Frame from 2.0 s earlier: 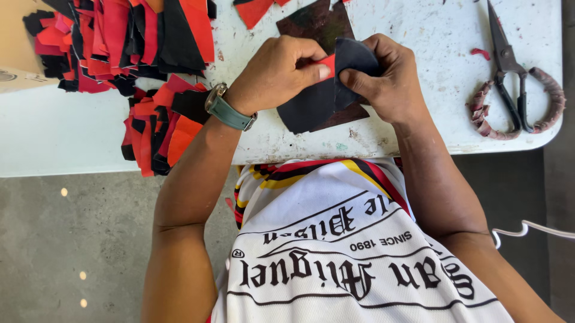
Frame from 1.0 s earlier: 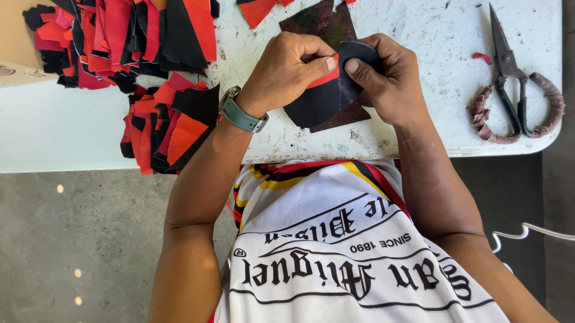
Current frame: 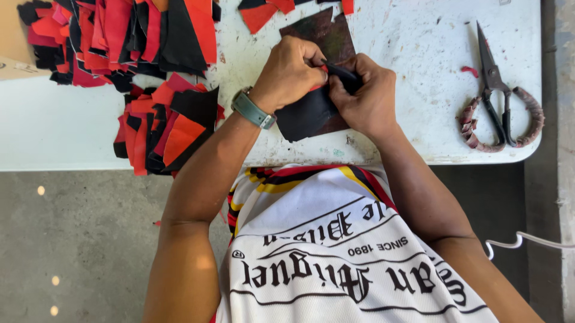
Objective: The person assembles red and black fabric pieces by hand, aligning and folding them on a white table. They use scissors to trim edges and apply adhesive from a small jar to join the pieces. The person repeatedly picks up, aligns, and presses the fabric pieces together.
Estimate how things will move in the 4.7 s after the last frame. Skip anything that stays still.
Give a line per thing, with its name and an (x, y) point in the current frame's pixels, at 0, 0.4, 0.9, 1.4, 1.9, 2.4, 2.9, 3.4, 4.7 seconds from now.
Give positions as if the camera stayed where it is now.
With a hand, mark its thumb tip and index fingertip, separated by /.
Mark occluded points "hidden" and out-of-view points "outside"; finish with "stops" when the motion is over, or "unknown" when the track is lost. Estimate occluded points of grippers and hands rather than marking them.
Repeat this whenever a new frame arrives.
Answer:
black fabric piece with an orange-red strip: (316, 97) (285, 47) (255, 67) (223, 118) (257, 88) (246, 123) (240, 135) (260, 123) (250, 134)
left hand: (323, 76)/(320, 71) (259, 67)/(261, 35) (255, 84)/(243, 73) (209, 141)/(202, 122) (249, 106)/(239, 92) (229, 112)/(230, 99) (234, 116)/(237, 112) (258, 107)/(261, 93) (250, 132)/(251, 115)
right hand: (332, 79)/(339, 79) (311, 37)/(321, 37) (270, 92)/(267, 84) (229, 144)/(229, 139) (261, 109)/(260, 104) (254, 142)/(253, 130) (252, 121)/(257, 116) (270, 112)/(269, 104) (261, 123)/(261, 122)

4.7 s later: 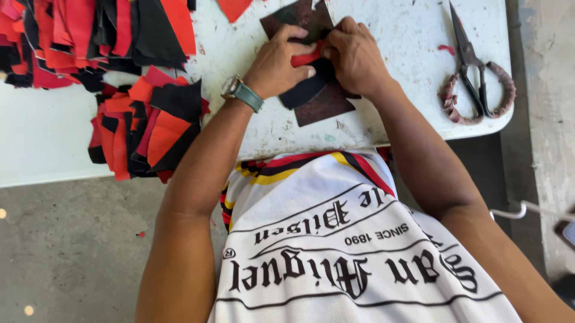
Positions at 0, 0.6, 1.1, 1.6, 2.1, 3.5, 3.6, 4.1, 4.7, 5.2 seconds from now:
black fabric piece with an orange-red strip: (313, 74) (313, 71) (314, 74) (322, 71) (333, 41) (309, 64) (309, 65) (310, 58) (318, 25) (335, 36)
left hand: (311, 73)/(312, 49) (312, 72)/(314, 47) (317, 69)/(315, 46) (315, 71)/(315, 47) (313, 46)/(305, 35) (308, 62)/(302, 42) (309, 62)/(303, 44) (303, 60)/(298, 44) (293, 34)/(283, 32) (307, 38)/(299, 36)
right hand: (331, 54)/(330, 54) (332, 60)/(328, 61) (319, 65)/(322, 36) (320, 74)/(326, 45) (357, 100)/(358, 85) (325, 72)/(323, 74) (326, 72)/(323, 73) (320, 73)/(317, 73) (328, 105)/(330, 77) (339, 59)/(335, 40)

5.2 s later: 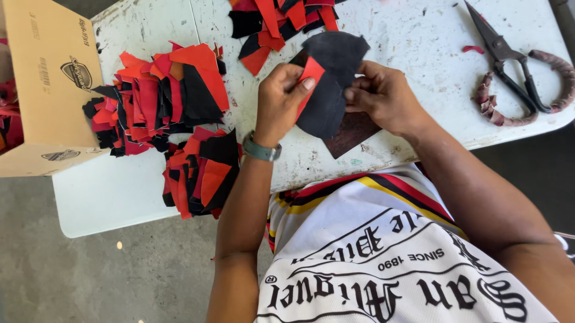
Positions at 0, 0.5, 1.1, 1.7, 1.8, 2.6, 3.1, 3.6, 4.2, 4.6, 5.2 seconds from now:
black fabric piece with an orange-red strip: (329, 83) (317, 89) (314, 95) (208, 109) (185, 111) (207, 159) (183, 174) stops
black, crimson and orange patchwork piece: hidden hidden hidden hidden hidden hidden hidden hidden outside (293, 66) (309, 88)
dark brown notched leather mat: (345, 109) (323, 106) (307, 103) stops
left hand: (313, 81)/(306, 79) (310, 79)/(309, 71) (273, 76)/(276, 72) unknown
right hand: (349, 94)/(344, 75) (350, 149)/(347, 127) (342, 150)/(356, 99) (344, 144)/(349, 107) (347, 143)/(353, 108) (316, 174)/(312, 129) (267, 257)/(240, 241) (291, 62)/(291, 7) (280, 70)/(274, 29) (308, 6)/(294, 53) (333, 88)/(327, 77)

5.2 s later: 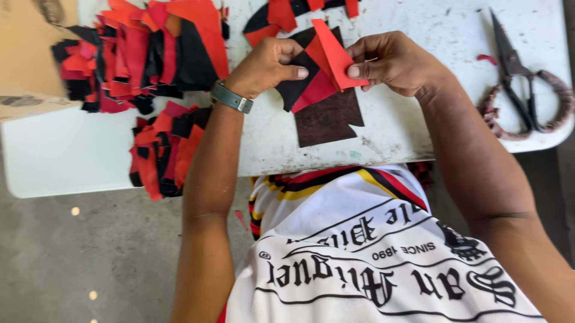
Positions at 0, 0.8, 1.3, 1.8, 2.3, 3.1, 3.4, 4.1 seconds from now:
black, crimson and orange patchwork piece: (322, 70) (324, 72) (324, 71) (324, 74) (325, 74) (322, 74) (332, 35) (336, 22)
left hand: (307, 75)/(309, 63) (309, 69)/(307, 58) (306, 70)/(306, 61) (306, 69)/(300, 56) (303, 72)/(291, 59) (294, 75)/(289, 59) (270, 67)/(282, 34) (343, 55)/(343, 37)
right hand: (348, 74)/(343, 61) (357, 79)/(364, 77) (355, 79)/(363, 77) (355, 79)/(366, 76) (355, 82)/(365, 78) (355, 88)/(356, 56) (374, 57)/(367, 54) (374, 49)/(368, 48)

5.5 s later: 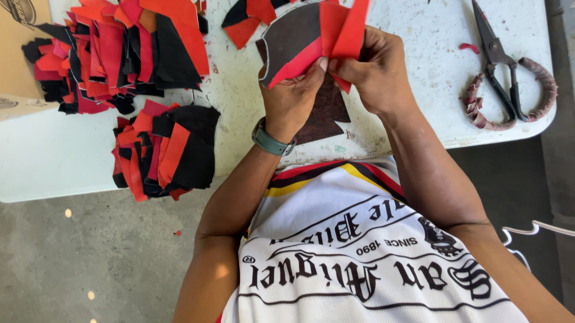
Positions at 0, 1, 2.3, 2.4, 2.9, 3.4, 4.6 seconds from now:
black, crimson and orange patchwork piece: (314, 43) (327, 72) (328, 88) (327, 87) (330, 84) (330, 83) (337, 79)
left hand: (321, 63)/(318, 57) (329, 79)/(333, 51) (335, 75)/(334, 54) (334, 76)/(336, 50) (340, 67)/(338, 32) (339, 66)/(338, 31) (338, 62)/(336, 60)
right hand: (330, 61)/(335, 50) (349, 82)/(353, 66) (356, 75)/(362, 59) (353, 76)/(360, 60) (356, 70)/(365, 58) (352, 72)/(361, 59) (354, 53)/(355, 58)

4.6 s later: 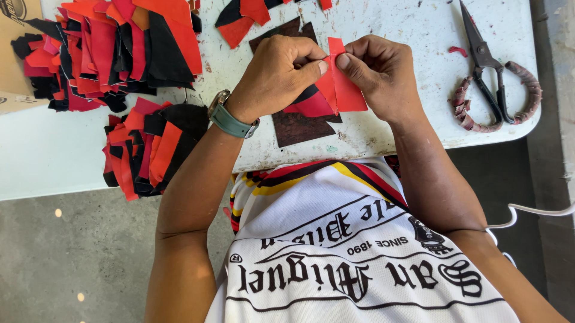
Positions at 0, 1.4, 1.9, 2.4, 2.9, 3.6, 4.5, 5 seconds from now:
black, crimson and orange patchwork piece: (323, 83) (311, 90) (306, 39) (302, 34) (297, 40) (294, 56) (304, 73) (306, 74)
left hand: (324, 66)/(323, 64) (310, 63)/(308, 66) (255, 74)/(285, 28) (302, 60)/(293, 31) (311, 50)/(305, 43) (298, 74)/(283, 57) (307, 81)/(313, 59) (308, 81)/(314, 58)
right hand: (340, 57)/(342, 62) (317, 49)/(320, 47) (347, 38)/(344, 43) (334, 49)/(343, 41) (326, 52)/(337, 50) (320, 72)/(325, 51) (323, 85)/(322, 87) (327, 85)/(324, 87)

